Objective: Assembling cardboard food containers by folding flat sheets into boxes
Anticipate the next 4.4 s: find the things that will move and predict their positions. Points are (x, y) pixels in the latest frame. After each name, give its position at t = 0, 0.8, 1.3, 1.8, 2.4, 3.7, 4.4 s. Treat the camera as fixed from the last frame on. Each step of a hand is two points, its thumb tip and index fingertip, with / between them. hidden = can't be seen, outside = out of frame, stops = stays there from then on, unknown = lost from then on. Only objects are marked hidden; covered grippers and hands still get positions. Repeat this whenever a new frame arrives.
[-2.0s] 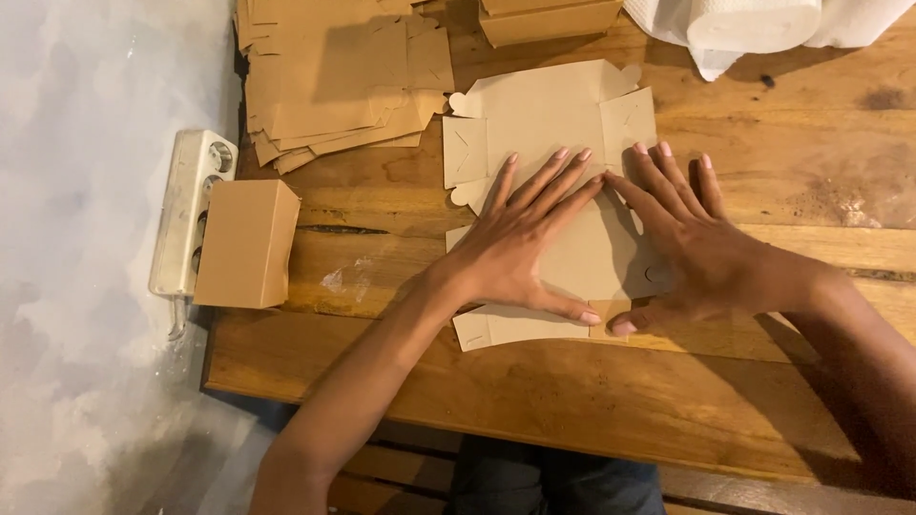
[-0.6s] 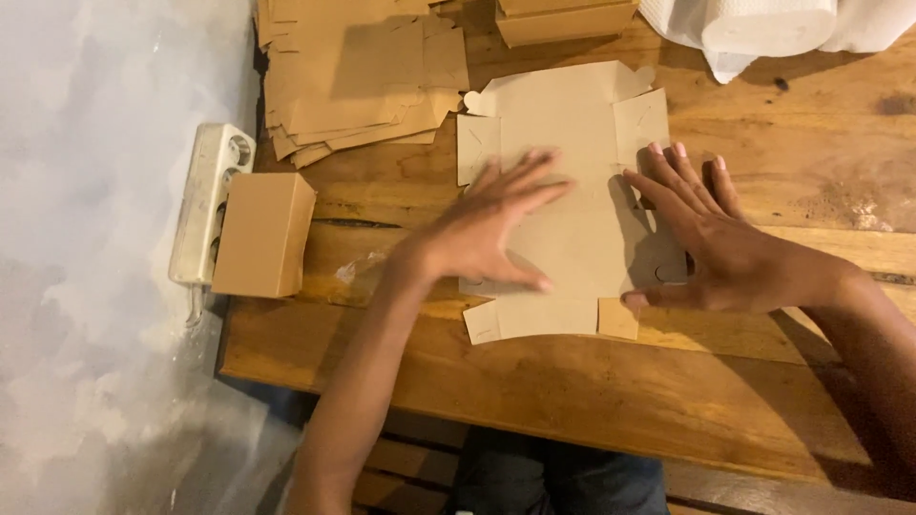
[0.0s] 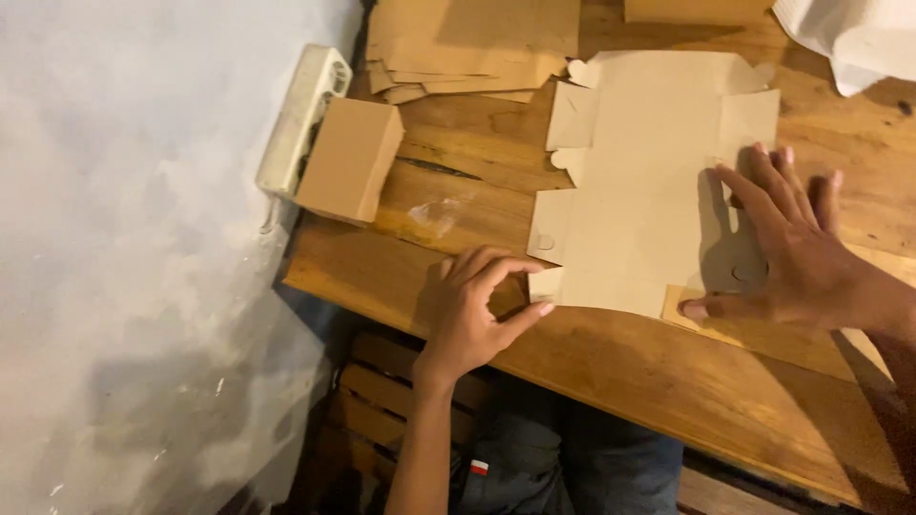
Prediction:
left hand: (551, 304)/(538, 276) (571, 269)/(575, 187) (568, 306)/(591, 183) (570, 275)/(589, 188) (566, 306)/(593, 188) (570, 275)/(594, 193) (565, 300)/(595, 191)
right hand: (690, 315)/(715, 164) (661, 316)/(586, 288) (646, 306)/(587, 288) (654, 299)/(586, 286) (665, 304)/(585, 286) (660, 301)/(588, 289) (657, 298)/(587, 285)

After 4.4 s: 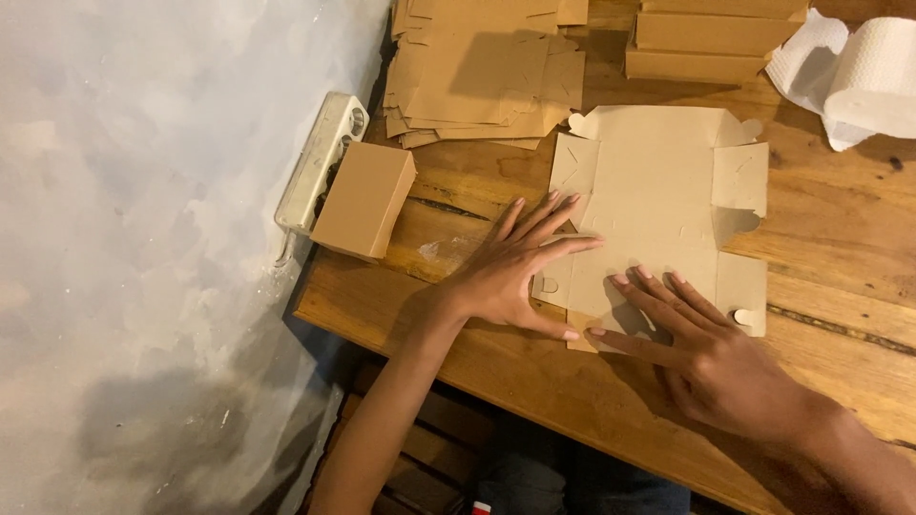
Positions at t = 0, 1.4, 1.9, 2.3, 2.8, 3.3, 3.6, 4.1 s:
flat die-cut cardboard box blank: (651, 232) (655, 234) (662, 239) (665, 238) (669, 224) (651, 220) stops
left hand: (573, 344)/(601, 239) (568, 336)/(594, 317) (581, 308)/(561, 301) (619, 313)/(604, 300) (689, 315)/(607, 294) (694, 311)/(686, 277) (689, 314)/(683, 282) (691, 314)/(684, 303)
right hand: (663, 346)/(594, 331) (725, 363)/(708, 357) (736, 333)/(713, 304) (707, 328)/(698, 311) (706, 334)/(692, 317) (700, 334)/(713, 295) (703, 338)/(701, 268) (712, 301)/(701, 263)

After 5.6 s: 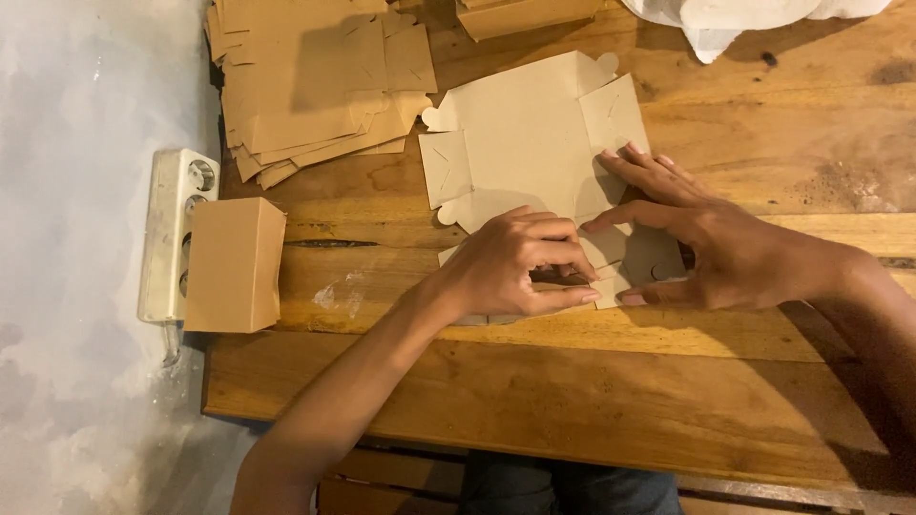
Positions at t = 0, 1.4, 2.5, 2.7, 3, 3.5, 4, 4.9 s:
flat die-cut cardboard box blank: (537, 200) (533, 201) (527, 204) (526, 202) (523, 204) (518, 204) (530, 202) (534, 197)
left hand: (595, 300)/(588, 282) (597, 298)/(589, 283) (483, 252)/(483, 263) (475, 300)/(477, 282) (481, 300)/(462, 284) (487, 293)/(471, 277) (492, 308)/(475, 273) (495, 319)/(480, 267)
right hand: (629, 307)/(588, 229) (615, 256)/(594, 230) (621, 270)/(588, 231) (622, 267)/(590, 228) (629, 299)/(586, 228) (555, 296)/(499, 293) (557, 299)/(492, 292) (549, 317)/(507, 296)

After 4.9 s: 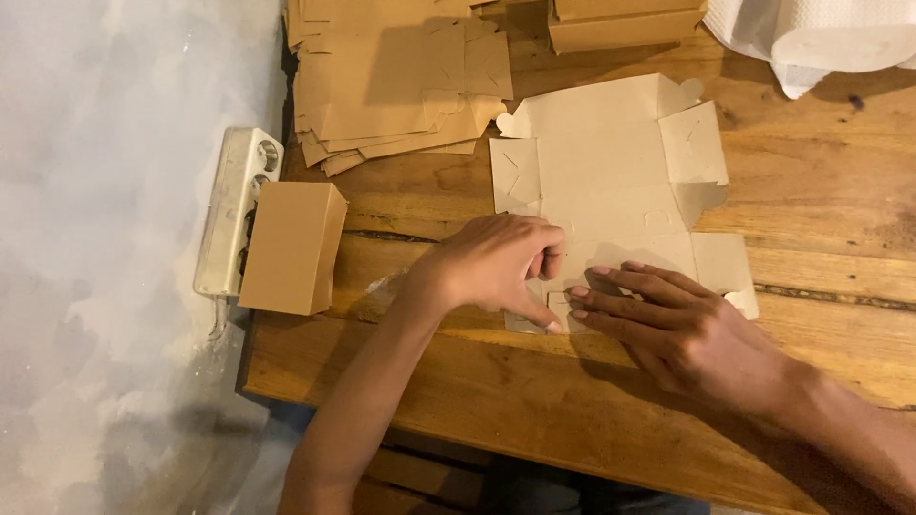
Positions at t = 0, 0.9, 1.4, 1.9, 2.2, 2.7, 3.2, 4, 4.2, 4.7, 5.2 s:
flat die-cut cardboard box blank: (610, 217) (608, 219) (609, 219) (611, 219) (609, 220) (608, 223) (602, 230) (610, 243) (617, 261) (629, 292) (624, 282)
left hand: (553, 335)/(541, 280) (553, 341)/(546, 274) (553, 306)/(548, 275) (552, 338)/(547, 276) (556, 320)/(546, 278) (552, 303)/(550, 276) (548, 337)/(546, 276) (588, 378)/(561, 315) (570, 410)/(565, 350) (543, 423)/(598, 422) (588, 424)/(609, 381)
right hand: (614, 338)/(575, 313) (603, 350)/(574, 312) (616, 332)/(574, 314) (618, 334)/(576, 313) (618, 331)/(575, 313) (615, 338)/(577, 319) (674, 349)/(670, 312) (725, 362)/(730, 341) (729, 372)/(735, 352) (762, 366)/(793, 333) (723, 357)/(771, 316)

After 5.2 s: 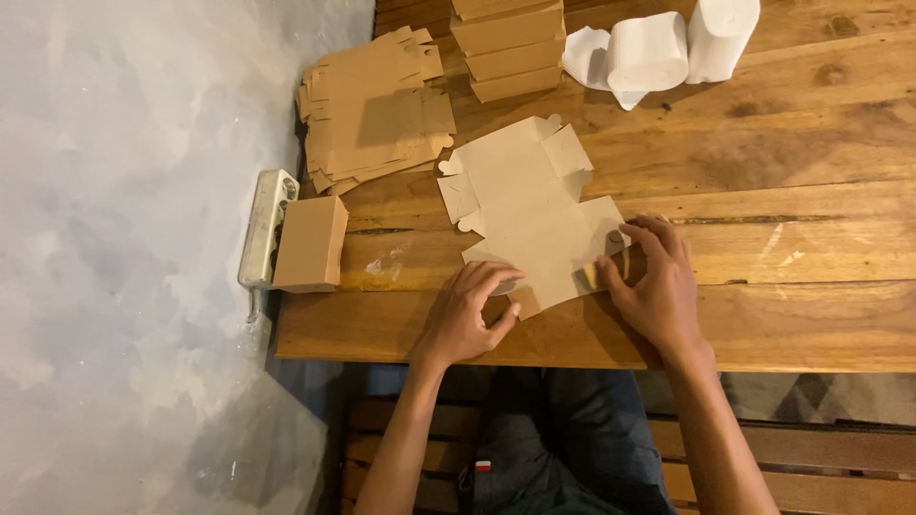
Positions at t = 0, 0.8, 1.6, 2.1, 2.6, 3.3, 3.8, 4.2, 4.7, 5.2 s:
flat die-cut cardboard box blank: (527, 217) (526, 218) (518, 227) (521, 226) (519, 230) stops
left hand: (517, 310)/(525, 277) (572, 179)/(549, 178) (569, 248)/(562, 160) (571, 257)/(566, 156) (560, 264)/(545, 157) (558, 278)/(556, 164) stops
right hand: (600, 261)/(622, 229) (599, 220)/(599, 218) (578, 272)/(546, 179) (580, 292)/(551, 180) (577, 285)/(552, 187) (575, 247)/(559, 188) (578, 303)/(561, 184) (577, 258)/(566, 174) (573, 272)/(563, 175) (572, 303)/(550, 187)

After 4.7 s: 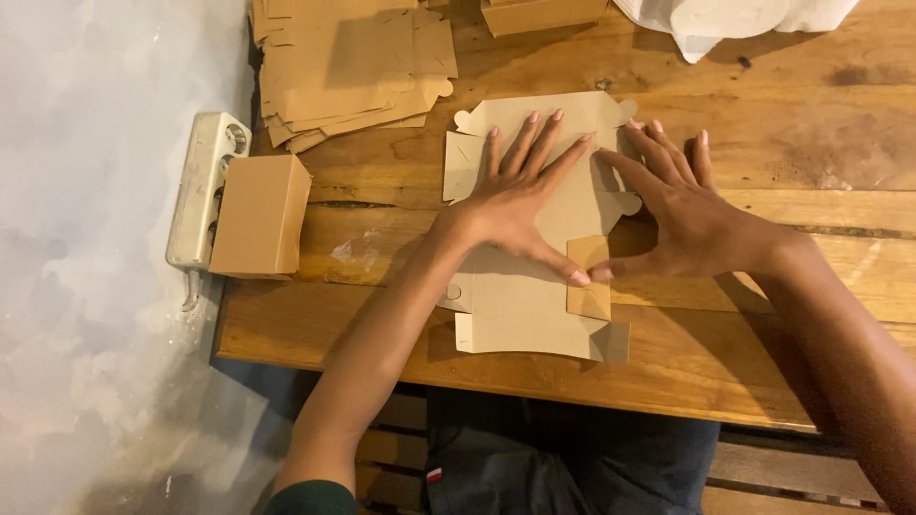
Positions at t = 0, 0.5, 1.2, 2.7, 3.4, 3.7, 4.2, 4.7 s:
right hand: (598, 281)/(596, 148) (592, 323)/(578, 164) (598, 245)/(608, 144) (600, 244)/(612, 142) (593, 326)/(586, 166) (587, 316)/(584, 166) (599, 245)/(611, 137) (593, 308)/(588, 161)

